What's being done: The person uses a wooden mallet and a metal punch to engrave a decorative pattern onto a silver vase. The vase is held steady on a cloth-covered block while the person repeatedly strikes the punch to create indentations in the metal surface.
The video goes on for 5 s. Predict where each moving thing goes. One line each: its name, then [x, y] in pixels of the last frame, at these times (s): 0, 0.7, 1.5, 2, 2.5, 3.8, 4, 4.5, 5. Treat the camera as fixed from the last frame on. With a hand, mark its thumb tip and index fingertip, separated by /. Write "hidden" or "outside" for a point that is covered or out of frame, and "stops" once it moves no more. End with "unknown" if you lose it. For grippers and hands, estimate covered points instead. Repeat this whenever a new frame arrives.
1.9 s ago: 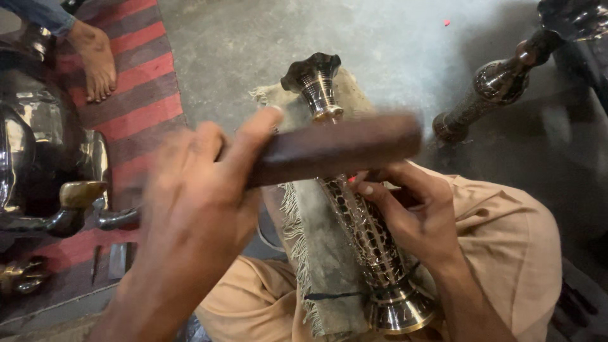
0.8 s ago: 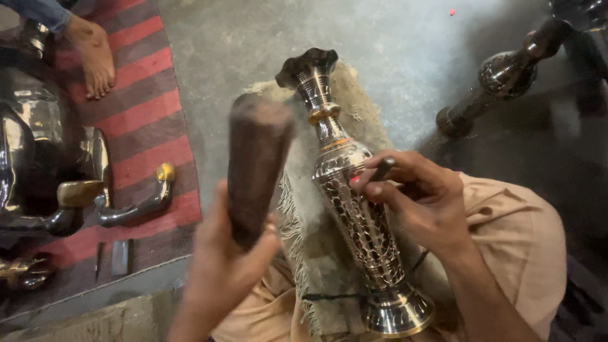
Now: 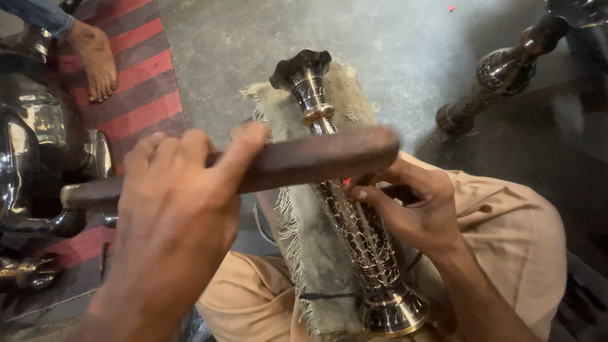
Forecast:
dark wooden mallet stick: [242, 171] [278, 145] [266, 149] [277, 138] [242, 168] [241, 181] [240, 178] [272, 164] [245, 174]
small metal punch: [359, 182] [365, 179] [366, 175] [369, 168] [374, 157] [364, 188] [365, 188] [368, 185] [362, 193]
left hand: [226, 174]/[256, 124] [253, 195]/[256, 119] [241, 182]/[256, 111] [251, 190]/[253, 103] [214, 206]/[224, 146] [225, 187]/[267, 133] [225, 184]/[264, 131] [253, 203]/[266, 129] [229, 178]/[271, 126]
right hand: [359, 191]/[355, 170] [364, 195]/[357, 176] [362, 194]/[353, 172] [365, 184]/[358, 162] [366, 171]/[354, 155] [362, 203]/[359, 181] [361, 202]/[358, 185] stops

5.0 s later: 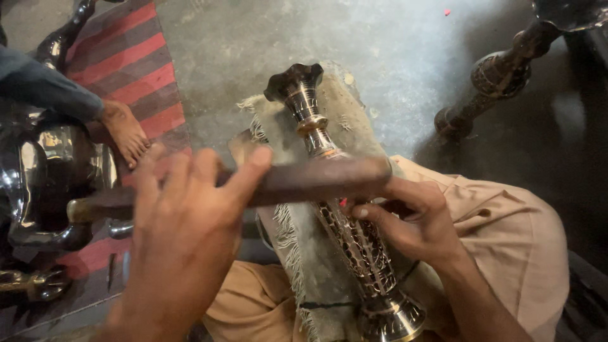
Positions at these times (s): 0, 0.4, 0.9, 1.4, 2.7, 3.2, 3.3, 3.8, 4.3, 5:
dark wooden mallet stick: [239, 189] [235, 184] [234, 182] [269, 189] [260, 191] [240, 193] [265, 177] [239, 188] [255, 174] [255, 156]
small metal punch: [357, 202] [357, 200] [359, 196] [360, 192] [354, 197] [352, 202] [353, 197] [354, 202] [356, 194] [351, 191]
left hand: [225, 193]/[262, 143] [223, 196]/[260, 139] [215, 193]/[263, 141] [248, 242]/[239, 169] [241, 224]/[256, 148] [225, 202]/[254, 155] [247, 218]/[247, 148] [223, 195]/[258, 142] [242, 200]/[253, 133] [242, 206]/[233, 130]

